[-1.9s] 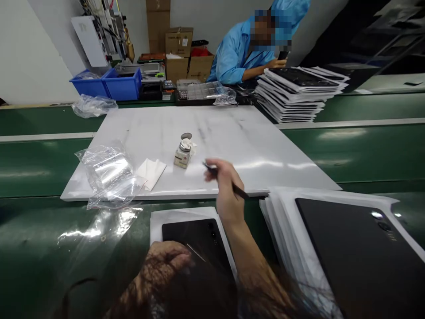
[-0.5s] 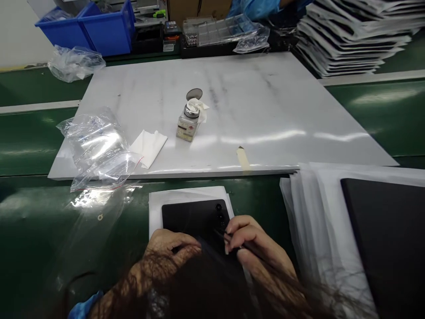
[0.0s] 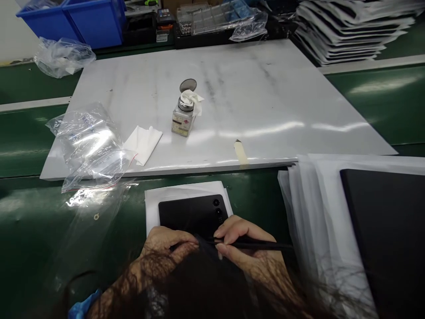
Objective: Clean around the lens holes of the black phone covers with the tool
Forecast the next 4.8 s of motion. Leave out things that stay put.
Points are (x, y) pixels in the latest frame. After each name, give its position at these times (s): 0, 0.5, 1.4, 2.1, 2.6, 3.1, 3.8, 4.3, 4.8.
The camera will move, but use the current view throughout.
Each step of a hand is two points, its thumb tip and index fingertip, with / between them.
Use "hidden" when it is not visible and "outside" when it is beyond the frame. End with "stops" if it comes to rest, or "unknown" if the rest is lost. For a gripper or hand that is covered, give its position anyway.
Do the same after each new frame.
black tweezers: (251, 245) (254, 233) (258, 216) (257, 217) (258, 217) (270, 252) (263, 267) (263, 227) (261, 226)
clear plastic film sheet: (203, 248) (201, 247) hidden (204, 256) (204, 256) (204, 252) (204, 252) (205, 257) (206, 257)

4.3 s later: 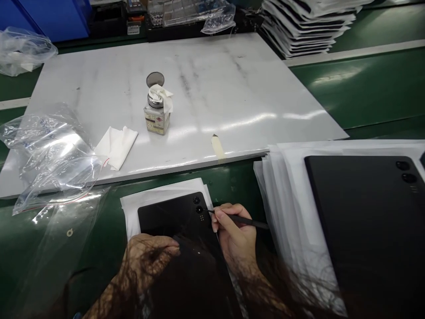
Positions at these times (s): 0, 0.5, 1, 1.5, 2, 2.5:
black tweezers: (240, 219) (239, 218) (248, 234) (221, 222) (220, 217) (224, 202)
left hand: (164, 242)/(179, 247) (162, 243)/(180, 249) (166, 244)/(179, 250) (165, 242)/(175, 248) (168, 241)/(180, 247) (172, 241)/(180, 246)
right hand: (213, 206)/(221, 214) (210, 206)/(219, 216) (225, 209)/(216, 210) (198, 206)/(194, 212) (208, 203)/(190, 201) (208, 187)/(197, 182)

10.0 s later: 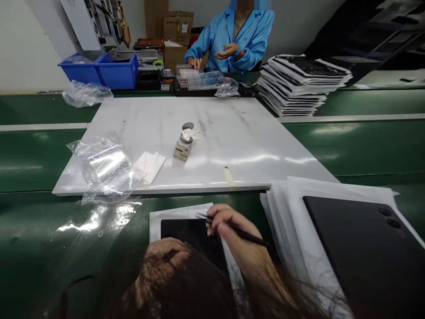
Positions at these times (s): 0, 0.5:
black tweezers: (235, 230) (238, 250)
right hand: (217, 215)/(212, 229) (215, 248)/(221, 255)

